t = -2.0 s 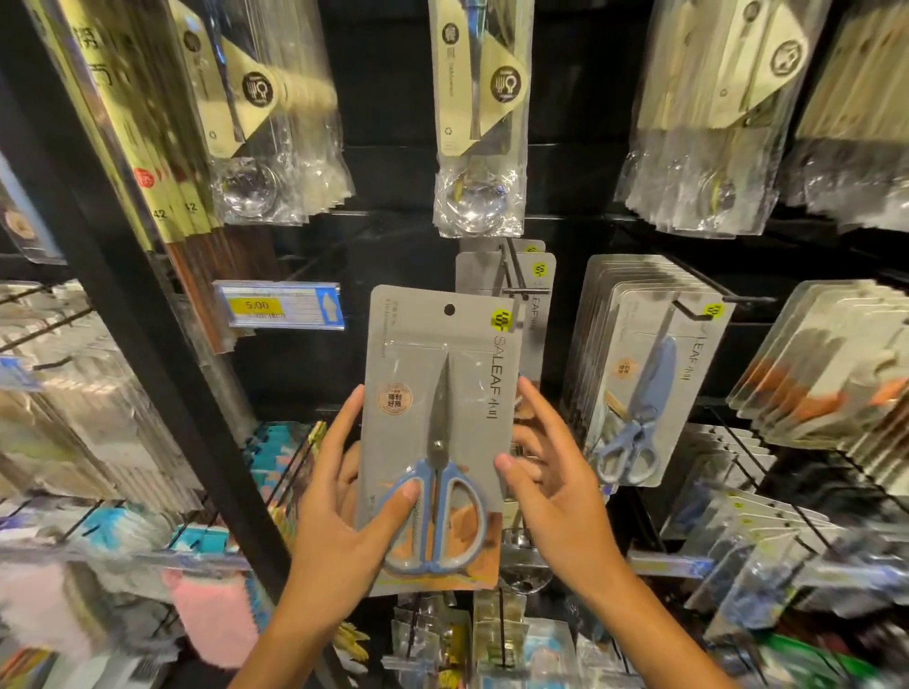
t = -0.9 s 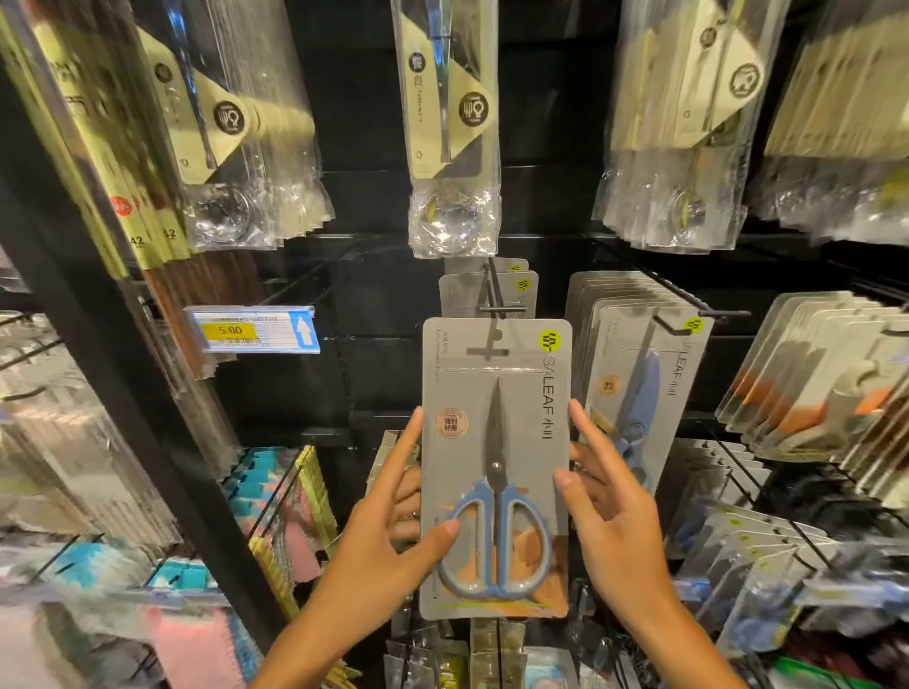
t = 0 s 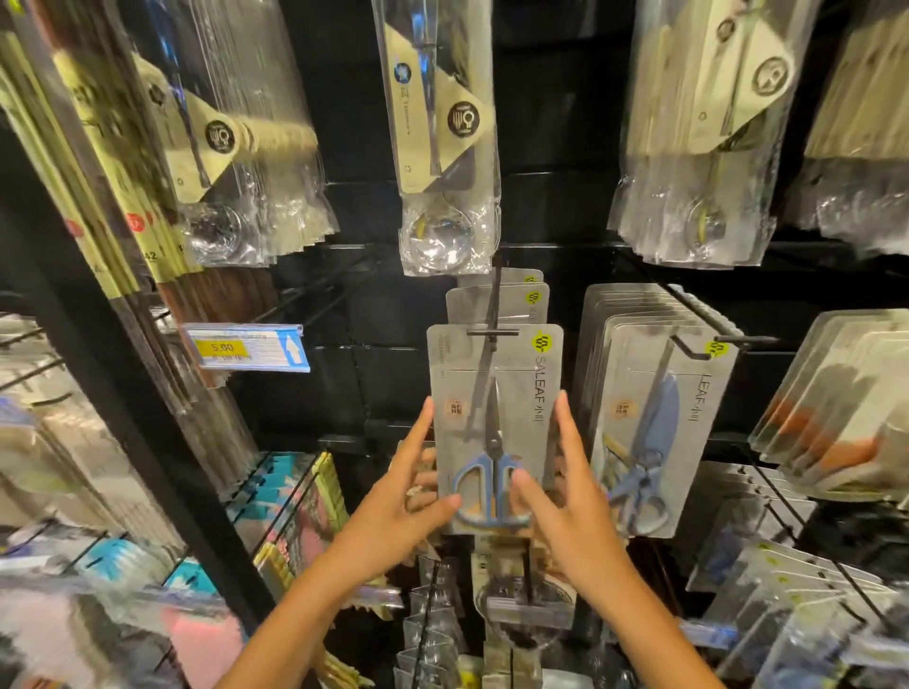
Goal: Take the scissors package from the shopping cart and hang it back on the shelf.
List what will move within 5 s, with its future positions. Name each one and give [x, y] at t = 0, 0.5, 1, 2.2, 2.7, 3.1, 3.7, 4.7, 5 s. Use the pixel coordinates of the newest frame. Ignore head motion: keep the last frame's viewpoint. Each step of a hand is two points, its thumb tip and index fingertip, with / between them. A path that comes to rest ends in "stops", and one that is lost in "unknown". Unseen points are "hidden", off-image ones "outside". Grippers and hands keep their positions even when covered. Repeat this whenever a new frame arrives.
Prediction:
blue-handled scissors package: [494, 429] [498, 379] [504, 369] hidden hidden hidden hidden hidden hidden
left hand: [462, 496]/[430, 401] [486, 438]/[444, 361] [447, 527]/[441, 458] unknown
right hand: [512, 464]/[563, 390] [497, 411]/[564, 346] [473, 503]/[487, 449] outside outside outside outside outside outside

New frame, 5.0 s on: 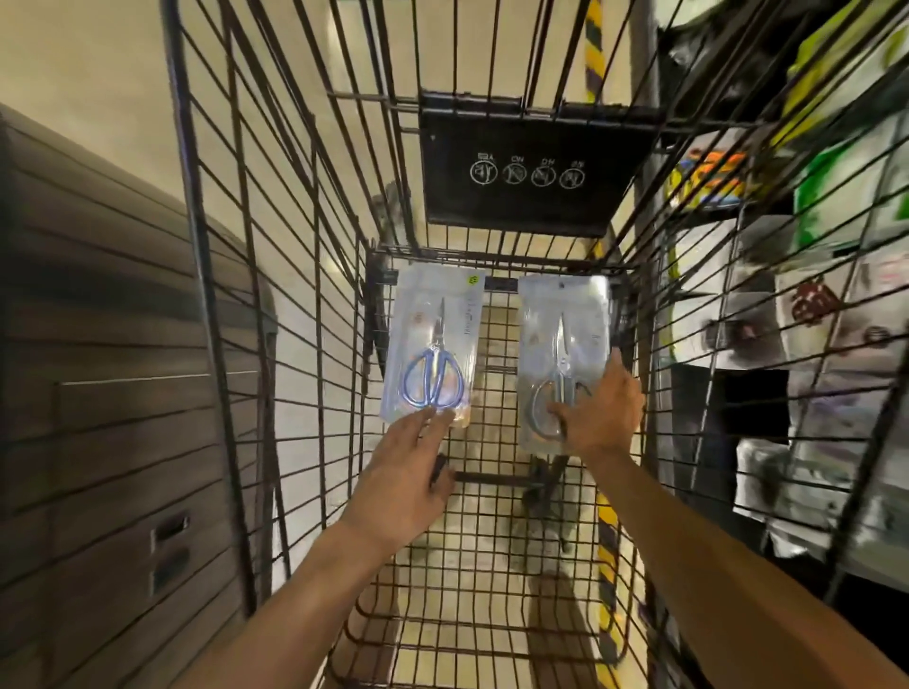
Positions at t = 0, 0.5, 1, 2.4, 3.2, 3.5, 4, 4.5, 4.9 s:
blue-handled scissors package: [564, 362] [561, 381] [498, 410] [459, 393] hidden hidden hidden hidden hidden
blue-handled scissors package: hidden hidden [583, 345] [551, 409] hidden hidden hidden hidden hidden
left hand: [450, 466]/[449, 404] [449, 466]/[451, 402] [487, 448]/[447, 367] [440, 441]/[414, 353] unknown
right hand: [550, 407]/[614, 353] [561, 423]/[591, 382] [520, 458]/[565, 397] [551, 439]/[594, 401] unknown

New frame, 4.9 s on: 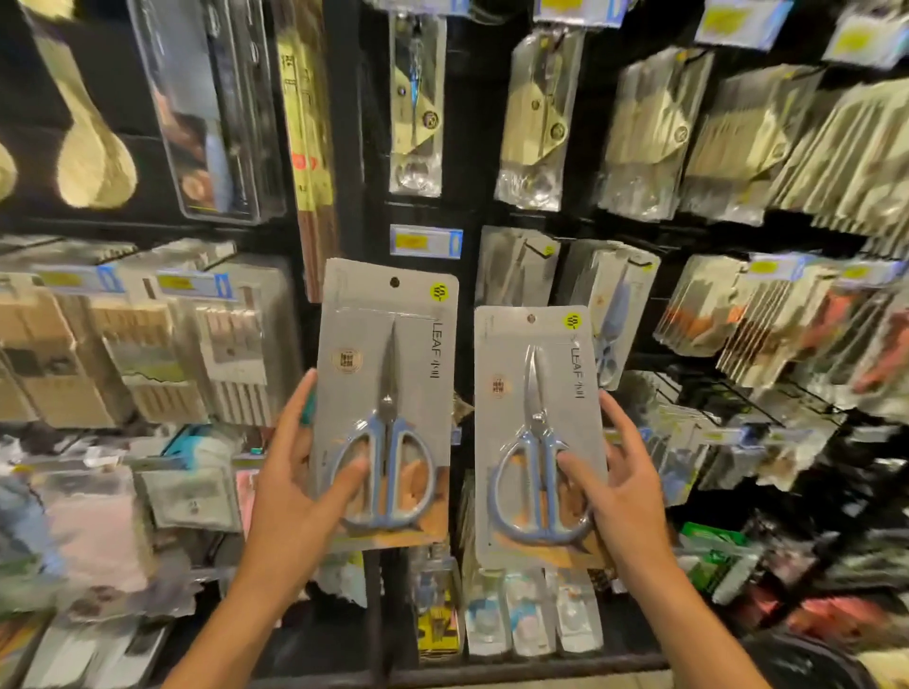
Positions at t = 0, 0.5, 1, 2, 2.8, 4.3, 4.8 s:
blue-handled scissors package: [385, 403] [494, 324] [497, 301] [498, 287] [497, 280] [554, 331] [540, 311]
blue-handled scissors package: [537, 433] [584, 342] [573, 325] [553, 312] [540, 242] stops
left hand: [370, 459]/[319, 373] [486, 361]/[442, 295] [489, 337]/[453, 279] [491, 320]/[456, 263] [491, 317]/[453, 260] [542, 356]/[512, 300] [527, 347]/[503, 294]
right hand: [565, 455]/[601, 394] [596, 360]/[621, 315] [586, 343]/[604, 302] [562, 333]/[591, 296] [540, 333]/[558, 303] [593, 347]/[591, 314] [559, 344]/[576, 303]

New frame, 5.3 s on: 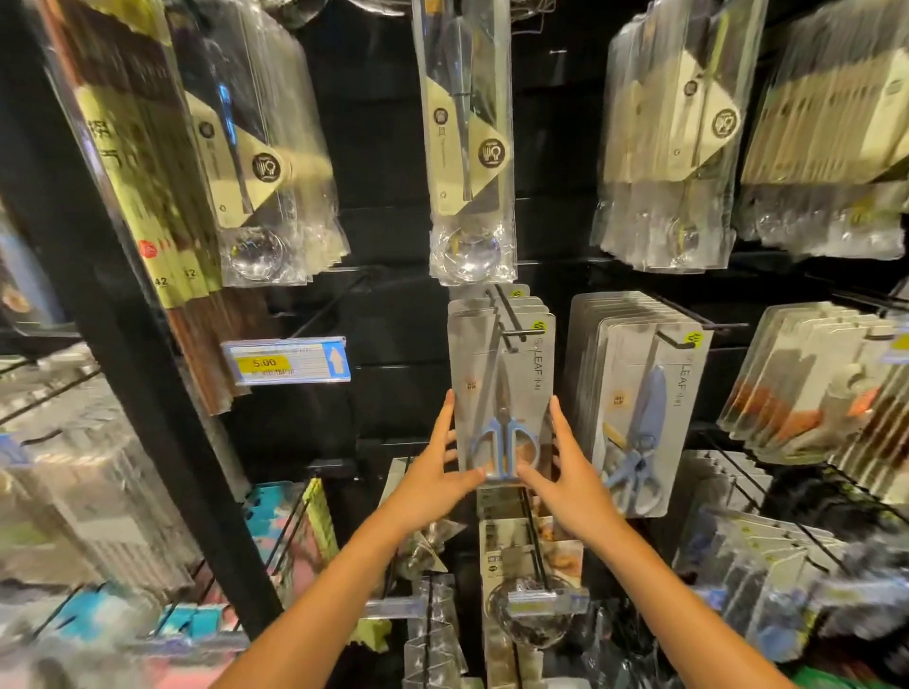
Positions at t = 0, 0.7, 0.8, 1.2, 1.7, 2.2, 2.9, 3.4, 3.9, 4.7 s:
blue-handled scissors package: [503, 398] [511, 378] stops
left hand: [492, 474]/[452, 394] outside/[361, 683] outside outside unknown
right hand: [516, 458]/[553, 397] outside/[437, 664] outside outside outside outside outside outside outside outside

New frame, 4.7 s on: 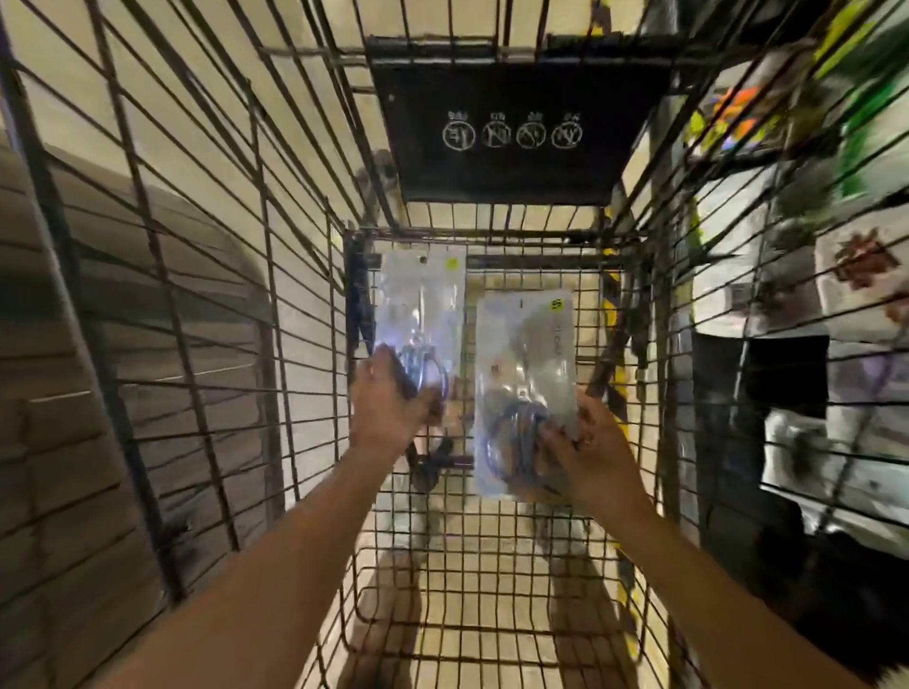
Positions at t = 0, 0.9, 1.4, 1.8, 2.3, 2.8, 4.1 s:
blue-handled scissors package: [525, 393] [523, 407] outside hidden hidden hidden hidden
blue-handled scissors package: [419, 334] [443, 389] outside hidden hidden hidden hidden
left hand: [445, 382]/[404, 360] [442, 439]/[406, 369] outside/[277, 611] unknown
right hand: [542, 429]/[551, 403] [543, 441]/[559, 395] outside unknown

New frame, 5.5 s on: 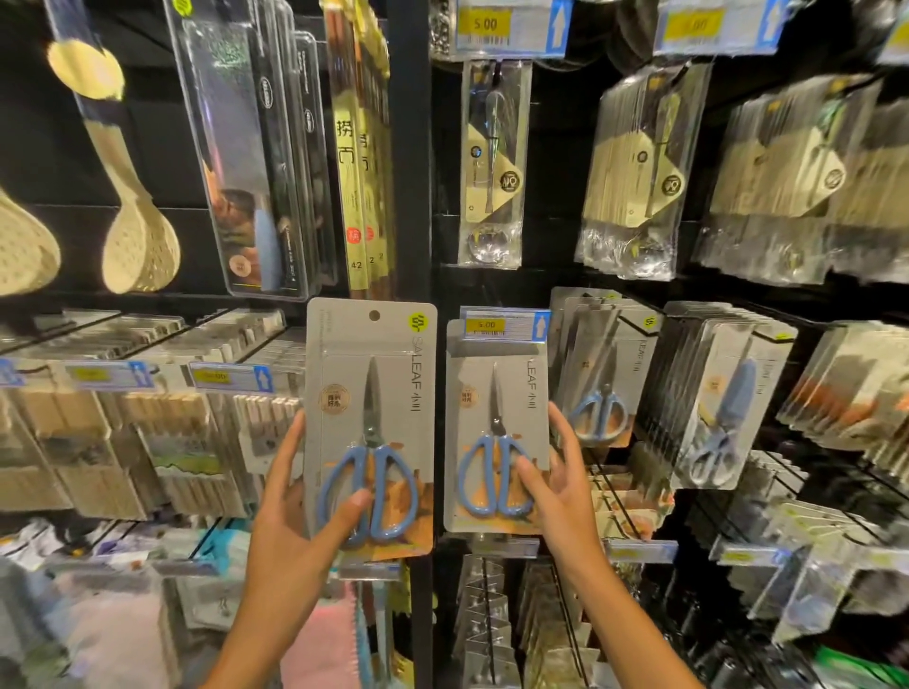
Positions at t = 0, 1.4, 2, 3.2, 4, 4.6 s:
blue-handled scissors package: [496, 426] [483, 365] [484, 352] stops
blue-handled scissors package: [371, 429] [387, 387] [391, 400] [509, 467] [499, 412] [496, 413]
left hand: [368, 498]/[303, 409] [379, 456]/[320, 371] [382, 469]/[326, 388] [434, 394]/[417, 331] stops
right hand: [520, 461]/[547, 407] [497, 392]/[527, 356] [485, 445]/[494, 401] [544, 500]/[560, 448] [533, 436]/[548, 389] [526, 431]/[543, 388]

